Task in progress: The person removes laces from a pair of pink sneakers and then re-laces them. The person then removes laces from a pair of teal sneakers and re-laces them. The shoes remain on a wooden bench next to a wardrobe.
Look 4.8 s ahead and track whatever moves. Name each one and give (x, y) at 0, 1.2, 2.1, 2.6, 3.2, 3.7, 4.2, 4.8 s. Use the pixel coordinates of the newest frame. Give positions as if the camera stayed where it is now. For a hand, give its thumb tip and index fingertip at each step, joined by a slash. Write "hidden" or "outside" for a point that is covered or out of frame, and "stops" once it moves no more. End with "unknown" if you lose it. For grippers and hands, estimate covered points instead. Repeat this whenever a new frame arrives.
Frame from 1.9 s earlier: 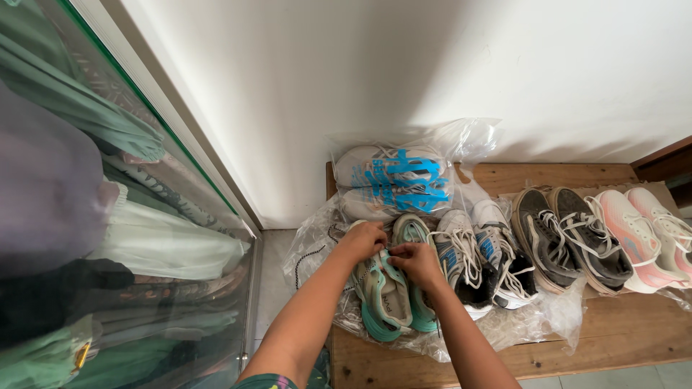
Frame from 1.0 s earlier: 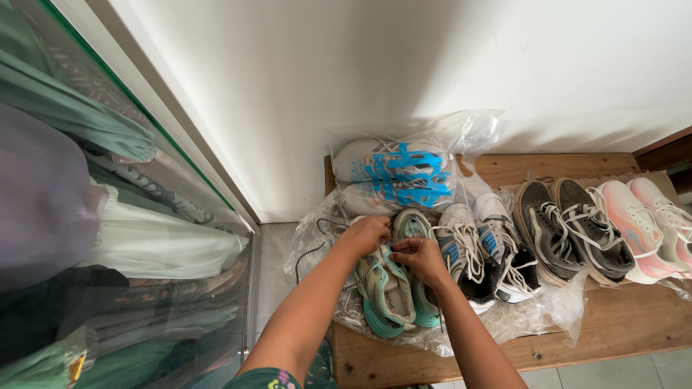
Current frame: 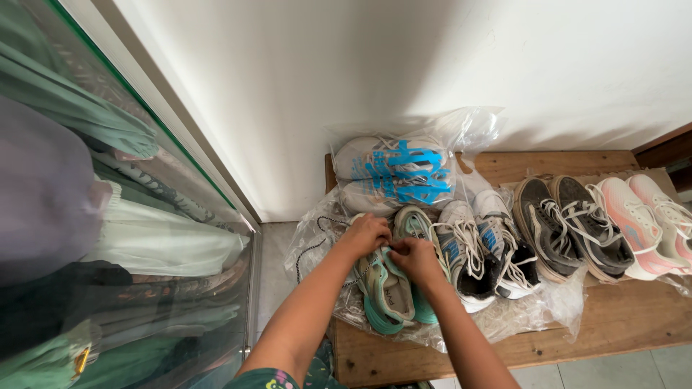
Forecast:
dark speckled shoelace: (388, 245) (401, 313) (443, 311) (458, 324) (516, 264) (385, 242) (369, 256) (367, 259)
left hand: (384, 243)/(387, 240) (382, 223)/(360, 235) (479, 197)/(447, 201) (508, 209)/(491, 205) (489, 306)/(483, 285) (375, 269)/(356, 258) (360, 262)/(358, 262) (365, 268)/(360, 264)
right hand: (391, 256)/(395, 247) (582, 209)/(573, 218) (566, 232)/(568, 204) (648, 178)/(634, 165) (521, 195)/(512, 191) (389, 241)/(387, 240) (377, 254)/(375, 254) (376, 256)/(371, 258)

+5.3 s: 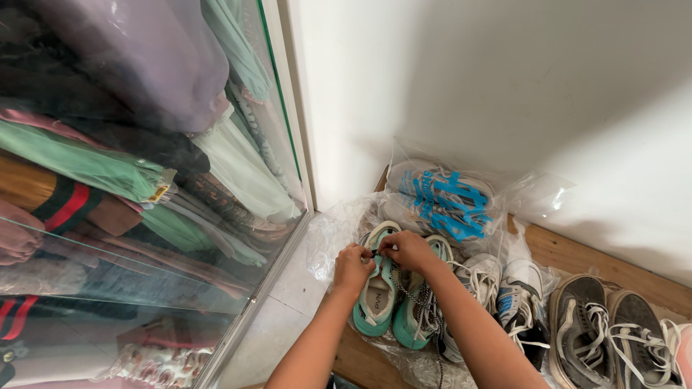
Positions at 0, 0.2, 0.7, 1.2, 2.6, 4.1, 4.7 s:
dark speckled shoelace: (376, 252) (375, 252) (375, 253) (373, 253) (355, 320) (417, 183) (400, 232)
left hand: (372, 261)/(371, 255) (372, 261)/(370, 255) (373, 261)/(370, 255) (373, 258)/(369, 256) (361, 282)/(354, 279) (469, 143)/(456, 159) (451, 178)/(450, 181)
right hand: (384, 254)/(381, 253) (384, 253)/(381, 252) (380, 255)/(377, 252) (379, 256)/(376, 252) (418, 332)/(427, 313) (461, 152)/(464, 153) (402, 260)/(409, 252)

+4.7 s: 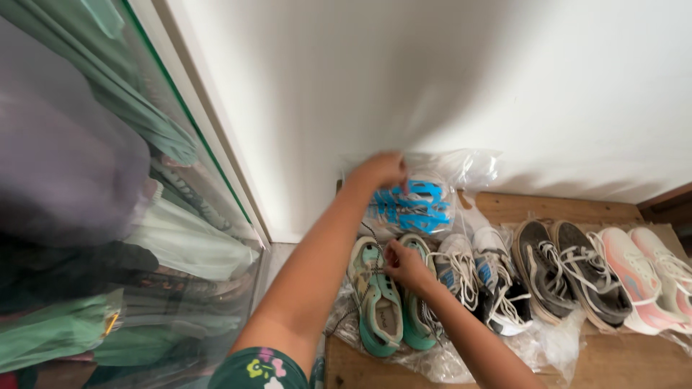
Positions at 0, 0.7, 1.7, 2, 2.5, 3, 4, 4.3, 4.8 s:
dark speckled shoelace: (375, 243) (389, 268) (393, 270) (393, 271) (400, 271) (401, 272) (399, 277) (396, 273) (399, 271)
left hand: (405, 178)/(404, 181) (385, 267)/(387, 262) (389, 271)/(391, 266) (391, 271)/(391, 268) (397, 275)/(397, 271) (399, 275)/(403, 260) (395, 281)/(403, 250) (395, 279)/(404, 249) (400, 277)/(404, 248)
right hand: (385, 269)/(389, 259) (394, 275)/(397, 273) (398, 274)/(398, 270) (398, 274)/(399, 269) (405, 278)/(407, 274) (404, 279)/(406, 274) (406, 288)/(407, 283) (401, 281)/(406, 276) (407, 278)/(409, 276)

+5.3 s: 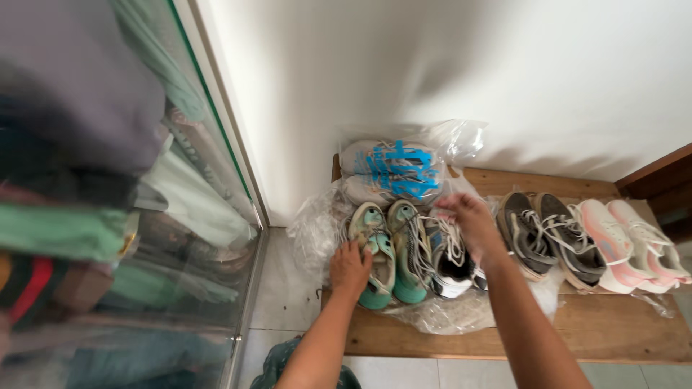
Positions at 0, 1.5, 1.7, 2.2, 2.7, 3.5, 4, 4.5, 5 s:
dark speckled shoelace: (398, 224) (469, 249) (408, 251) (374, 231) (375, 236) (371, 234) stops
left hand: (369, 248)/(358, 245) (468, 288)/(457, 267) (376, 244)/(372, 239) (374, 245)/(363, 232) (373, 248)/(362, 240) (372, 243)/(367, 237) (369, 242)/(366, 237) stops
right hand: (452, 199)/(447, 204) (494, 212)/(486, 195) (456, 218)/(451, 208) (380, 231)/(381, 236) (381, 233)/(379, 234) (376, 231)/(374, 231) (379, 230)/(378, 230) (375, 229)/(375, 229) (373, 229)/(371, 228)

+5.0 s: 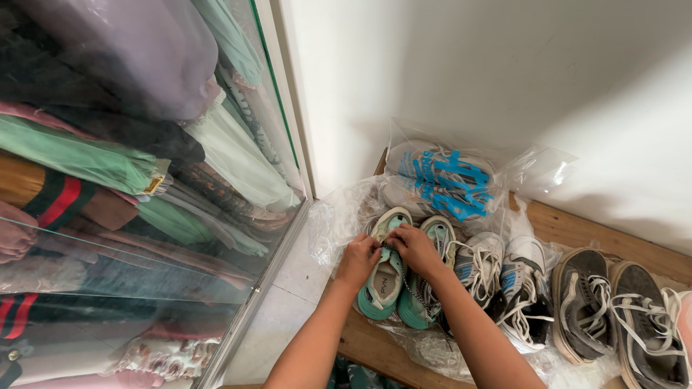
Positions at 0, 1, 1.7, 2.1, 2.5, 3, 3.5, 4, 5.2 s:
dark speckled shoelace: (383, 244) (382, 246) (386, 238) (387, 225) (390, 275) (408, 240) (405, 221) (416, 261) (415, 262)
left hand: (380, 250)/(378, 246) (380, 250)/(378, 246) (379, 243)/(371, 236) (388, 159)/(391, 159) (390, 280)/(395, 280) (442, 212)/(439, 207) (475, 143)/(479, 145) (414, 257)/(418, 255) (409, 258)/(411, 256)
right hand: (390, 241)/(389, 240) (388, 244)/(386, 243) (399, 233)/(400, 230) (415, 270)/(427, 261) (423, 274)/(427, 280) (451, 205)/(454, 210) (397, 269)/(407, 268) (416, 268)/(418, 265) (416, 267)/(418, 263)

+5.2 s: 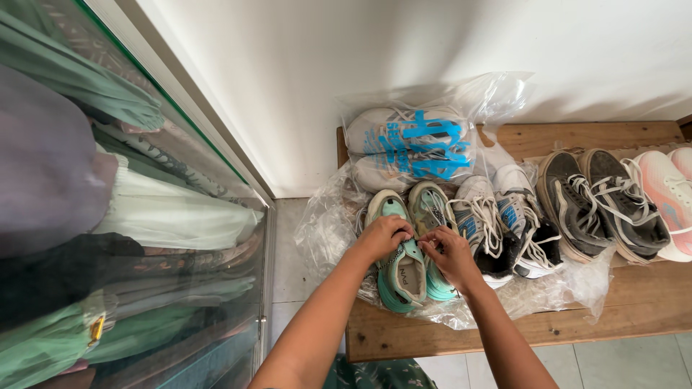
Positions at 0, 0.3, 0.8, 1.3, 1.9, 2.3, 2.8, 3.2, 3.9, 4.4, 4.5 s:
dark speckled shoelace: (416, 239) (417, 241) (420, 245) (416, 240) (420, 243) (523, 288) (478, 275) (399, 249) (389, 241) (381, 242) (380, 246)
left hand: (408, 236)/(409, 234) (410, 237)/(411, 236) (414, 241)/(414, 239) (412, 237)/(416, 234) (379, 273)/(363, 262) (381, 234)/(374, 236) (468, 318)/(469, 307) (386, 266)/(391, 250) (386, 261)/(388, 247) (374, 248)/(368, 247) (373, 246)/(368, 245)
right hand: (421, 245)/(420, 239) (421, 244)/(422, 240) (422, 248)/(426, 244) (418, 246)/(422, 243) (447, 212)/(441, 215) outside/(669, 214) (519, 245)/(510, 229) (410, 259)/(403, 258) (398, 248)/(395, 244) (391, 254)/(391, 244) (392, 254)/(394, 244)

